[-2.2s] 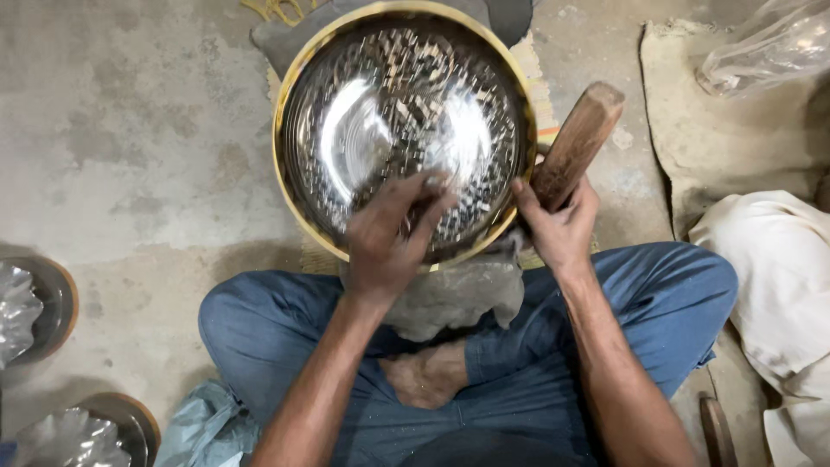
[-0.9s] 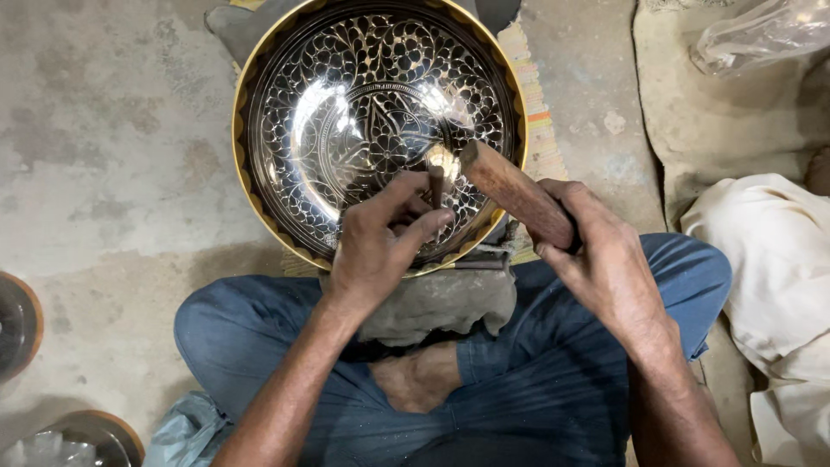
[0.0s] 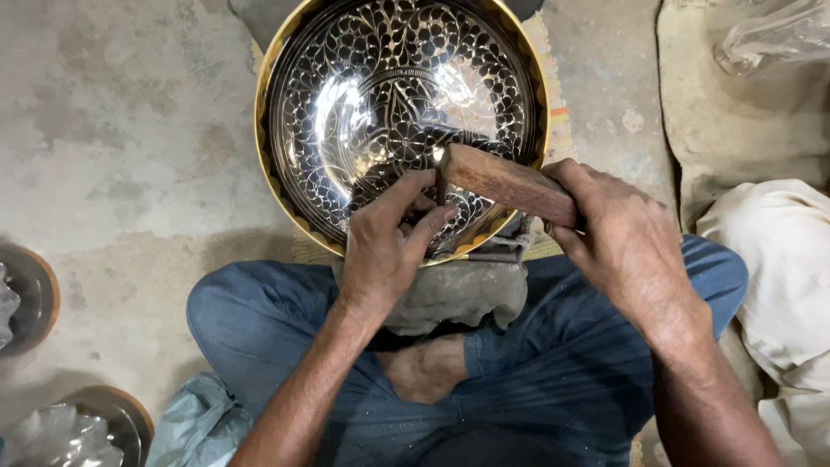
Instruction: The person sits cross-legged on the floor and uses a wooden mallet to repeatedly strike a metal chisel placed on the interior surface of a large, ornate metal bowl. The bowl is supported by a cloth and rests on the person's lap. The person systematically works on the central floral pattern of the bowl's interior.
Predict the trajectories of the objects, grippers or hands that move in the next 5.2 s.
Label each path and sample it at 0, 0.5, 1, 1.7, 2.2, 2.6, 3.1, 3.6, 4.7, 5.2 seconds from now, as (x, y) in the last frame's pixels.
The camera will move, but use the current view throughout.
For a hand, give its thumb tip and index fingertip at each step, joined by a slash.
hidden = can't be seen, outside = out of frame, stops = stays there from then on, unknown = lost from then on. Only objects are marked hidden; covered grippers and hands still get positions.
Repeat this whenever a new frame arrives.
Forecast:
wooden mallet stick: (529, 191) (558, 154) (533, 118) (541, 150) (530, 136) (529, 117) (544, 149) (537, 135) (551, 106) (544, 119)
left hand: (448, 213)/(436, 183) (451, 207)/(435, 186) (446, 209)/(430, 191) (441, 210)/(419, 197) (446, 208)/(430, 182) (448, 210)/(432, 186) (450, 208)/(430, 190) (448, 209)/(433, 185) stops
right hand: (555, 229)/(554, 180) (553, 165)/(555, 128) (546, 160)/(553, 121) (539, 163)/(545, 122) (548, 165)/(554, 122) (544, 169)/(545, 133) (553, 167)/(559, 125) (547, 170)/(558, 129) (566, 156)/(579, 118) (556, 172)/(563, 132)

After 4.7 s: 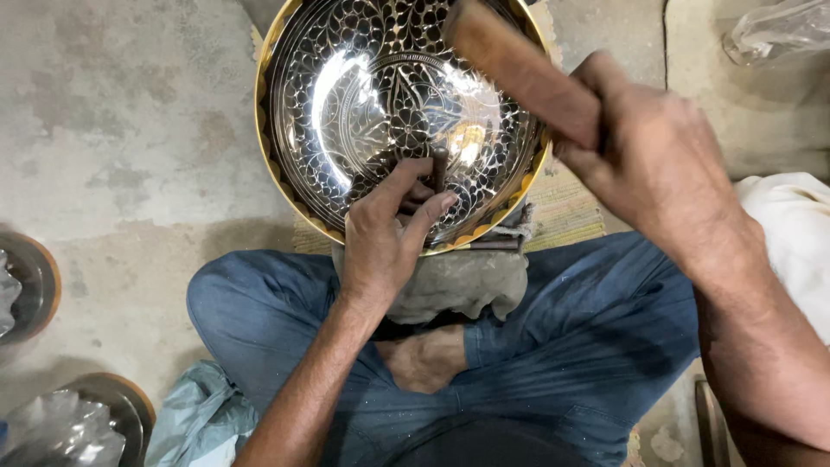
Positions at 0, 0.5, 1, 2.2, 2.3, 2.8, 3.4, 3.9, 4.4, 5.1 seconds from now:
wooden mallet stick: (555, 96) (548, 109) (556, 105) (549, 153) (545, 156) (552, 129) (651, 92) (565, 128) (560, 138) (537, 181)
right hand: (569, 146)/(583, 108) (559, 164)/(567, 122) (570, 157)/(584, 126) (563, 186)/(575, 157) (566, 193)/(572, 163) (566, 188)/(569, 156) (581, 154)/(613, 137) (568, 190)/(576, 158) (564, 201)/(580, 172) (556, 213)/(573, 182)

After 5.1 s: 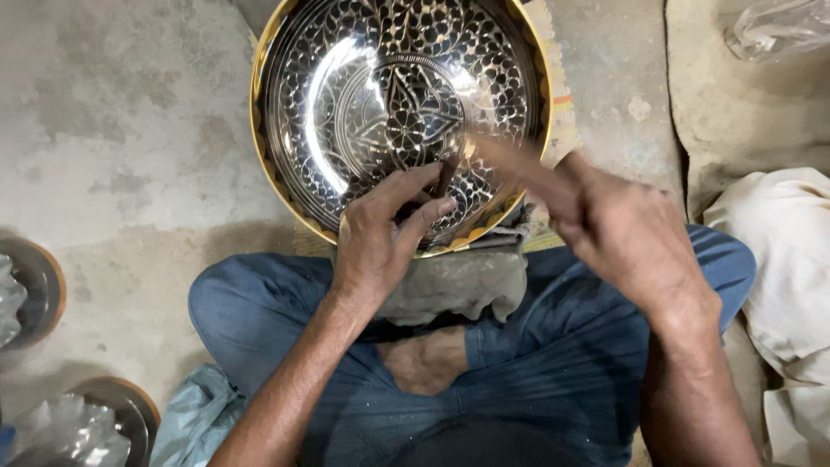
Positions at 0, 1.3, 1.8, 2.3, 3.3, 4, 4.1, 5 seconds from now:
wooden mallet stick: (538, 180) (525, 192) (526, 192) (535, 189) (531, 195) (557, 165) (617, 142) (523, 196)
right hand: (558, 212)/(574, 181) (551, 223)/(568, 189) (555, 225)/(567, 193) (560, 218)/(580, 192) (566, 224)/(580, 203) (563, 205)/(586, 173) (568, 187)/(601, 152) (555, 228)/(565, 195)

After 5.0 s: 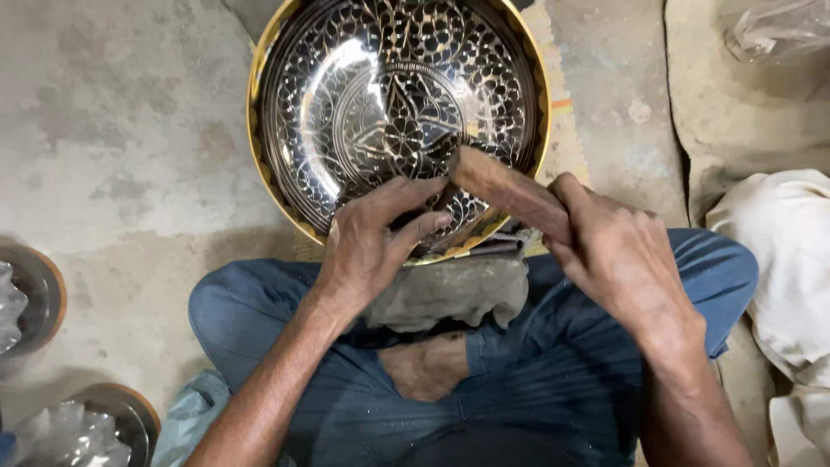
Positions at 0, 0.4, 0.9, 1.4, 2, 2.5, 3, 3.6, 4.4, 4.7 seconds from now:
wooden mallet stick: (524, 200) (555, 179) (523, 208) (543, 160) (552, 153) (550, 163) (569, 139) (561, 160) (569, 132) (558, 165)
small metal chisel: (446, 195) (448, 193) (446, 198) (411, 174) (456, 175) (455, 175) (454, 173) (455, 177) stops
left hand: (447, 224)/(441, 185) (444, 222)/(440, 185) (445, 226)/(444, 190) (425, 204)/(409, 168) (461, 205)/(453, 173) (463, 204)/(452, 178) (463, 201)/(454, 173) (464, 203)/(454, 173) (464, 207)/(455, 172) (467, 209)/(455, 171)
right hand: (557, 232)/(566, 199) (544, 222)/(567, 181) (551, 244)/(567, 210) (522, 194)/(537, 166) (523, 192)/(549, 171) (572, 190)/(572, 145) (580, 157)/(595, 138) (578, 177)/(585, 144) (566, 185)/(580, 140) (579, 188)/(589, 158)

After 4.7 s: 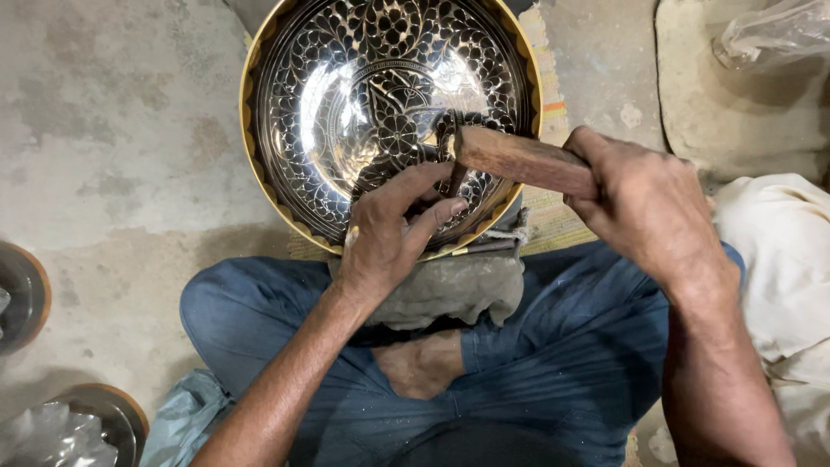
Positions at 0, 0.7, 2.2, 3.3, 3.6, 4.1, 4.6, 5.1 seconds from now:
wooden mallet stick: (551, 167) (559, 170) (595, 143) (557, 179) (543, 188) (556, 176) (581, 154) (538, 190)
right hand: (572, 190)/(582, 160) (564, 197)/(581, 161) (556, 200)/(578, 161) (561, 214)/(577, 180) (558, 218)/(575, 180) (559, 224)/(577, 183) (569, 191)/(592, 152) (562, 216)/(575, 182)

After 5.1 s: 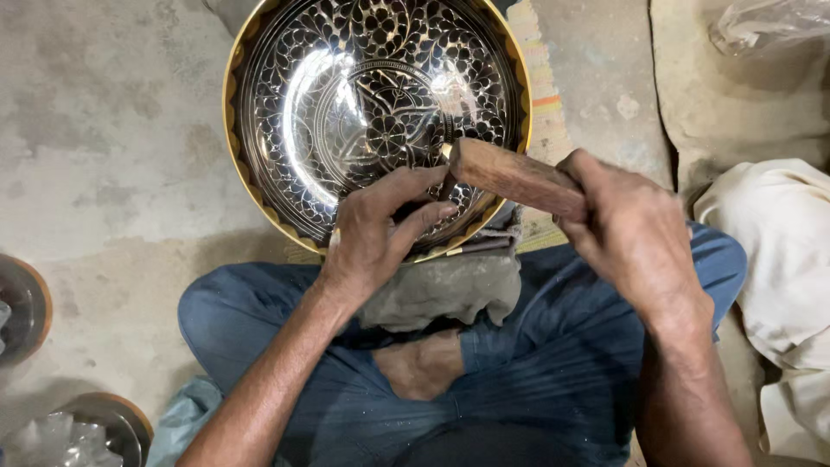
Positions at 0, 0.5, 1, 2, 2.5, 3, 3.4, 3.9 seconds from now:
wooden mallet stick: (534, 185) (548, 174) (588, 146) (607, 138) (571, 153) (593, 121) (545, 162) (528, 179)
right hand: (560, 211)/(571, 177) (553, 207)/(567, 171) (559, 216)/(571, 179) (557, 196)/(580, 167) (558, 196)/(580, 159) (546, 182)/(569, 142) (559, 204)/(572, 173) (556, 193)/(569, 172)

